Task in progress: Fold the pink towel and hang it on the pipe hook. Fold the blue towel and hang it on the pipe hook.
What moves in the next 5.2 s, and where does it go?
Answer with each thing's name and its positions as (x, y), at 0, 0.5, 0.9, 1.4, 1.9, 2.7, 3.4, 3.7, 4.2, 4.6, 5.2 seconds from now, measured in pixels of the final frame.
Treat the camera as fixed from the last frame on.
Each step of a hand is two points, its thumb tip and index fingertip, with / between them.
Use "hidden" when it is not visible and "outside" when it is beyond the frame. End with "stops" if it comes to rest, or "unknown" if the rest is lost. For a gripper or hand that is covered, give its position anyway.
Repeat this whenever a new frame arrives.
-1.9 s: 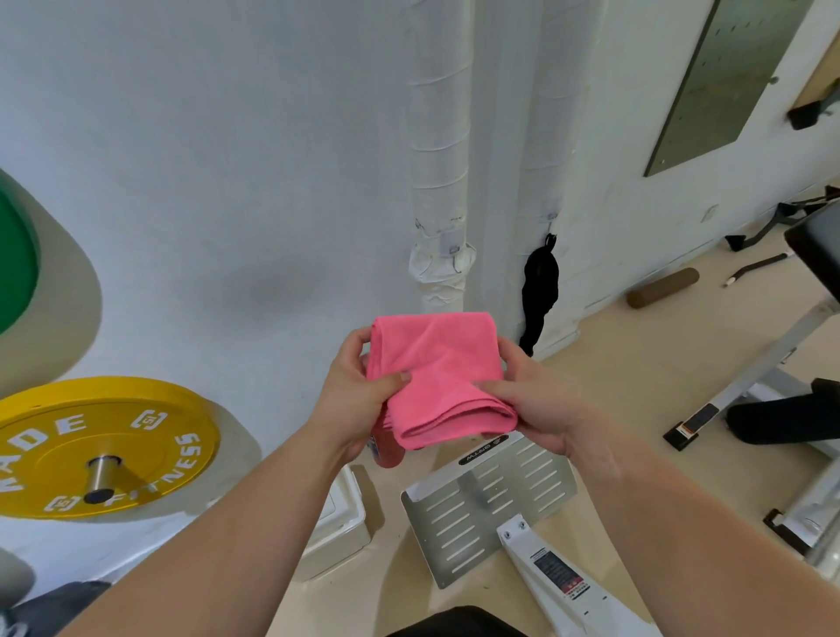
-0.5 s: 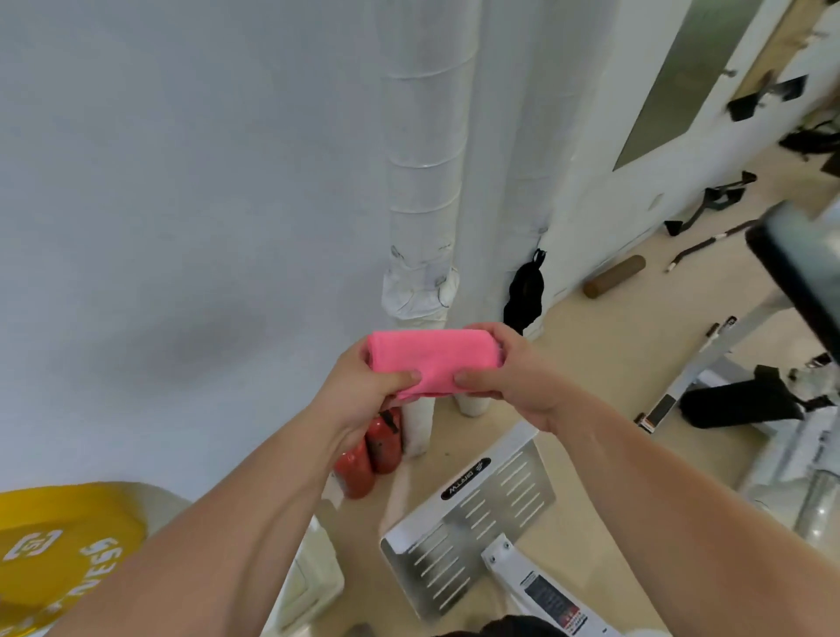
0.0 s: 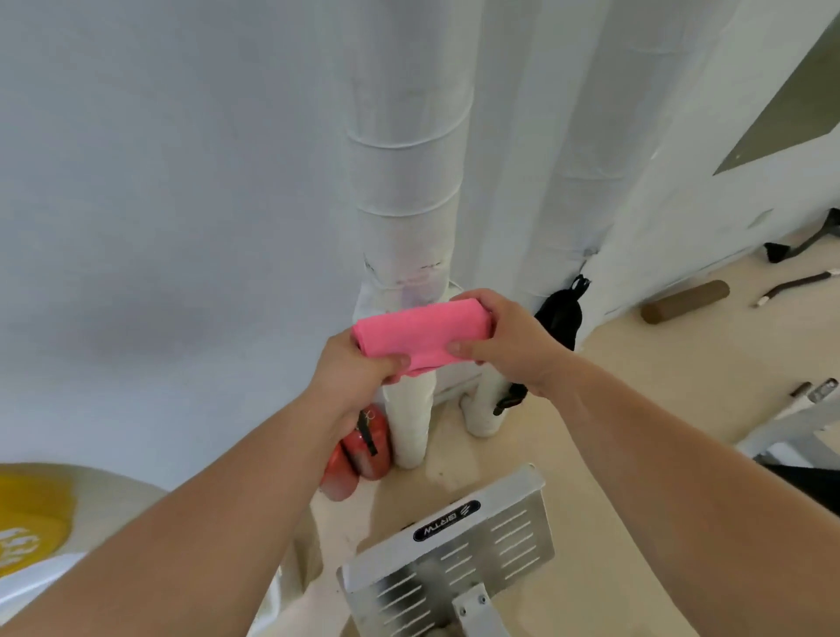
left hand: (405, 366)/(396, 339) (409, 344)/(393, 333) (423, 340)/(389, 325) (412, 329)/(400, 330) (411, 335)/(395, 329) (414, 347)/(362, 303) outside/(385, 620) outside outside outside outside
right hand: (452, 351)/(451, 306) (441, 334)/(446, 302) (437, 341)/(445, 310) (440, 324)/(454, 312) (440, 323)/(448, 308) (473, 343)/(499, 301) outside outside outside outside outside

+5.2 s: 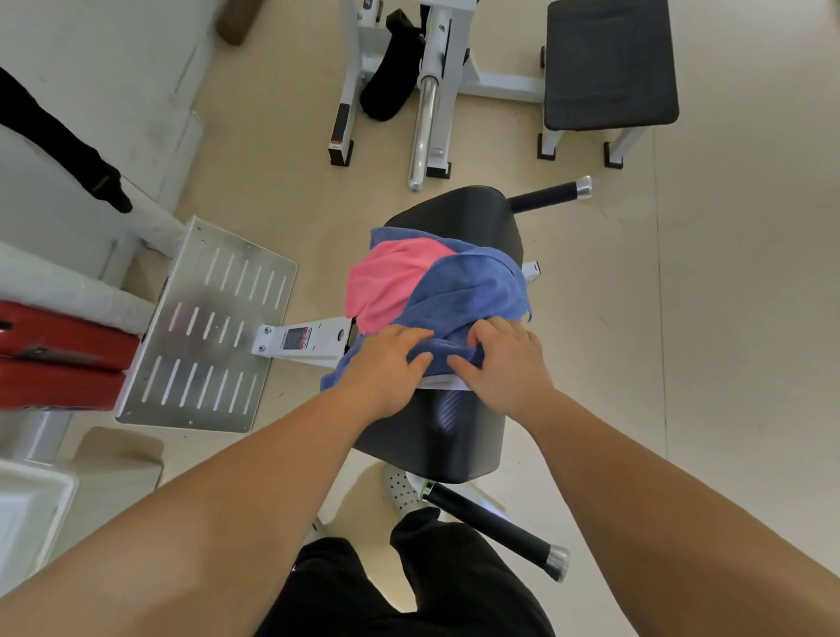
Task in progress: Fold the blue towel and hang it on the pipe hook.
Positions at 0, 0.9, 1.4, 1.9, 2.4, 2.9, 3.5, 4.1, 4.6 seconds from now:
blue towel: (453, 309) (469, 319) (195, 392) outside outside outside outside outside outside
left hand: (424, 354)/(425, 330) (407, 359)/(407, 364) outside outside outside outside outside outside outside
right hand: (455, 357)/(475, 356) (469, 381)/(478, 378) (289, 324)/(326, 311) outside outside outside outside outside outside

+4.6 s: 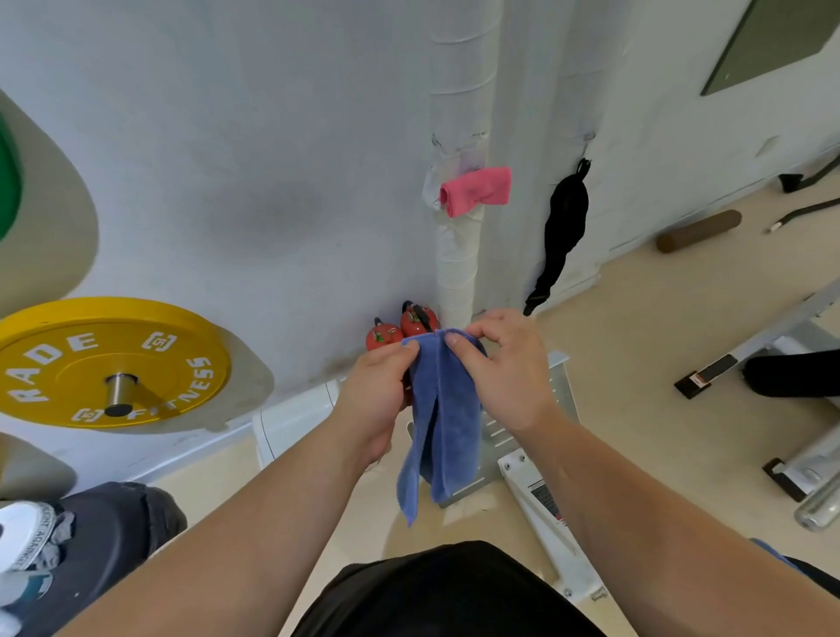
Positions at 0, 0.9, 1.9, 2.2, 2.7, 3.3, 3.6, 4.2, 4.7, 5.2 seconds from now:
blue towel: (442, 407) (434, 409) (373, 400) (396, 400) (408, 378) (443, 343) (439, 312) (421, 370) (429, 395) (449, 399)
left hand: (411, 346)/(440, 343) (402, 331)/(435, 334) (373, 300)/(382, 327) (371, 296)/(382, 322) (296, 314)/(312, 322) (307, 270)/(324, 291) (303, 270)/(323, 285) (382, 285)/(402, 293) (415, 303)/(447, 304) (437, 331)/(455, 317)
right hand: (448, 331)/(452, 345) (426, 349)/(447, 368) (405, 390)/(399, 336) (403, 394)/(414, 385) (490, 362)/(491, 360) (564, 258)/(544, 271) (558, 256)/(543, 267) (472, 312)/(442, 295) (427, 315)/(435, 313) (423, 311)/(442, 310)

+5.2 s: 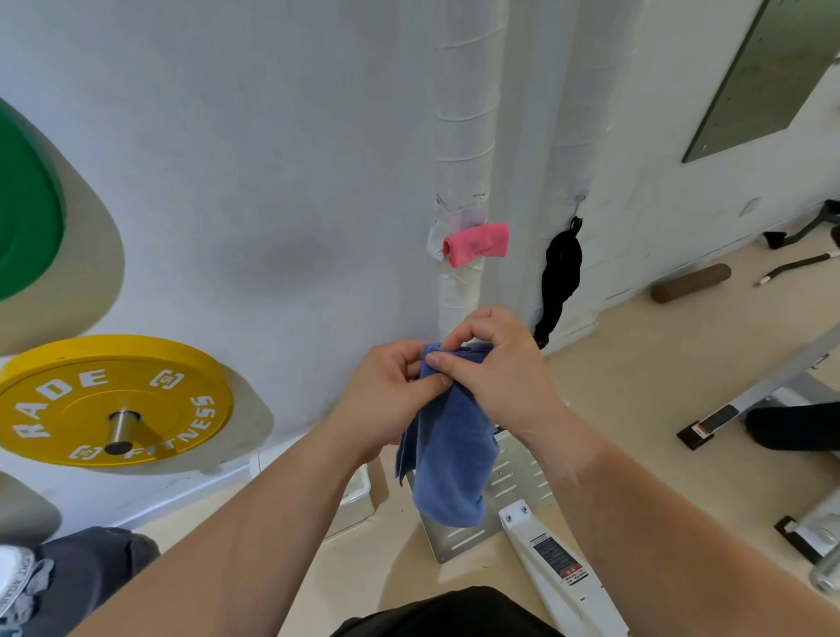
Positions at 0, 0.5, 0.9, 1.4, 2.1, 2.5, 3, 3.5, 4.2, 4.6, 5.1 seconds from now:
blue towel: (450, 440) (421, 382) (455, 341) (465, 379) (421, 364) (411, 397) (435, 391) (424, 359) (461, 361) (466, 373) (474, 373)
left hand: (439, 375)/(457, 362) (382, 332)/(401, 324) (378, 295)/(397, 289) (435, 318)/(441, 309) (360, 259)/(362, 264) (311, 328)/(314, 332) (391, 365)/(389, 369) (428, 370)/(424, 343) (427, 330)/(431, 319) (448, 326)/(450, 302) (461, 331)/(469, 298)
right hand: (427, 356)/(445, 355) (476, 359)/(491, 359) (494, 288)/(496, 235) (473, 301)/(464, 294) (477, 419)/(474, 417) (503, 439)/(501, 435) (469, 367)/(482, 363) (439, 349)/(418, 348) (503, 324)/(501, 314) (534, 354)/(497, 295) (531, 355)/(526, 344)

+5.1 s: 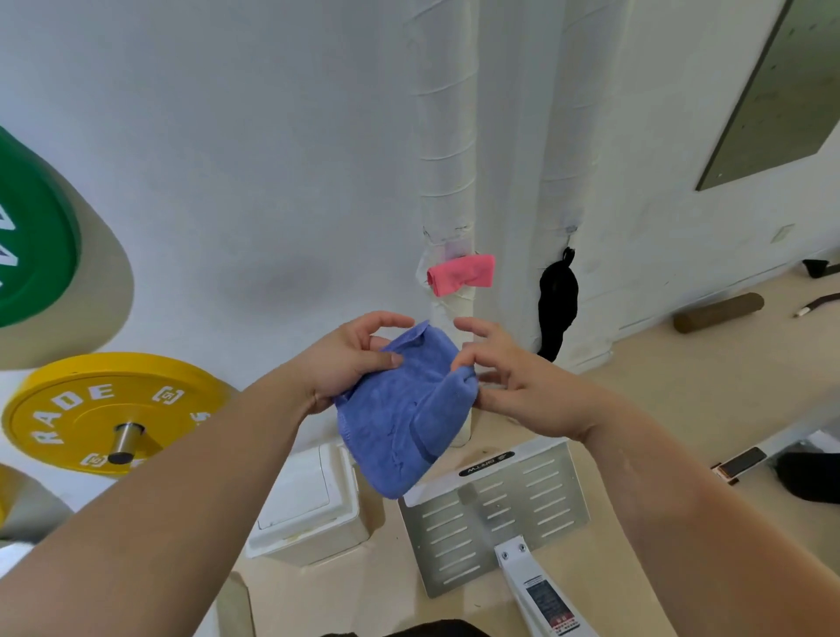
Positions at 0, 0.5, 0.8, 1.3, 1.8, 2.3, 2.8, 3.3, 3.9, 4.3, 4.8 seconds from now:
blue towel: (404, 410) (416, 344) (393, 299) (398, 280) (439, 235) (448, 116) outside outside outside outside outside
left hand: (401, 366)/(414, 333) (385, 316)/(378, 289) (352, 283)/(343, 254) (380, 270)/(357, 244) (432, 225)/(408, 208) (420, 107)/(423, 108) outside outside outside outside outside
right hand: (456, 395)/(447, 384) (447, 302)/(446, 298) (390, 304)/(413, 287) (399, 288)/(412, 255) (448, 231)/(467, 211) (466, 117)/(477, 79) outside outside outside outside outside

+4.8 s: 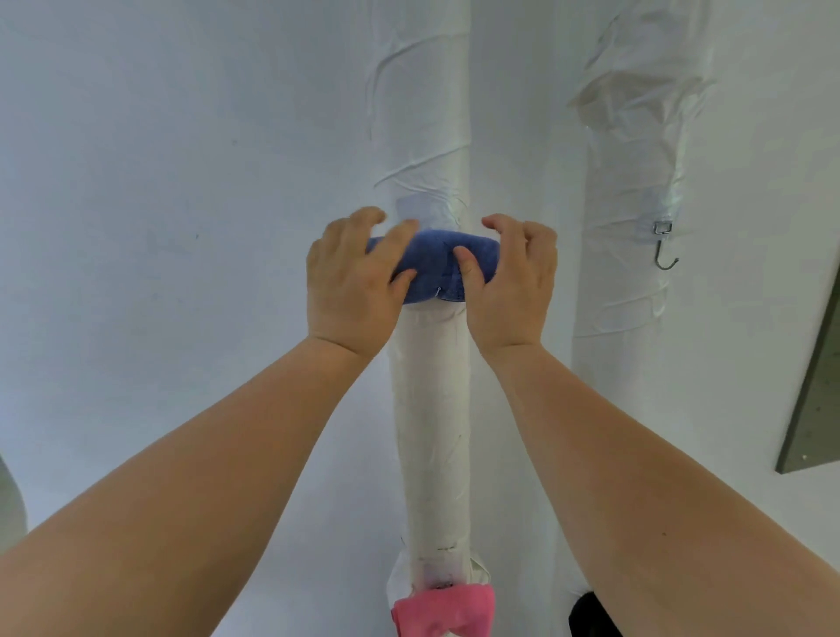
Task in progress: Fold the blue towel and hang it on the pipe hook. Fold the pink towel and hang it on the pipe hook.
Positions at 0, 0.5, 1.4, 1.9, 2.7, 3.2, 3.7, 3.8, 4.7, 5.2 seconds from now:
left hand: (404, 267)/(402, 223) (400, 285)/(401, 242) (372, 343)/(357, 272) outside/(378, 629) unknown
right hand: (464, 250)/(483, 224) (470, 275)/(469, 231) (452, 341)/(484, 271) outside unknown

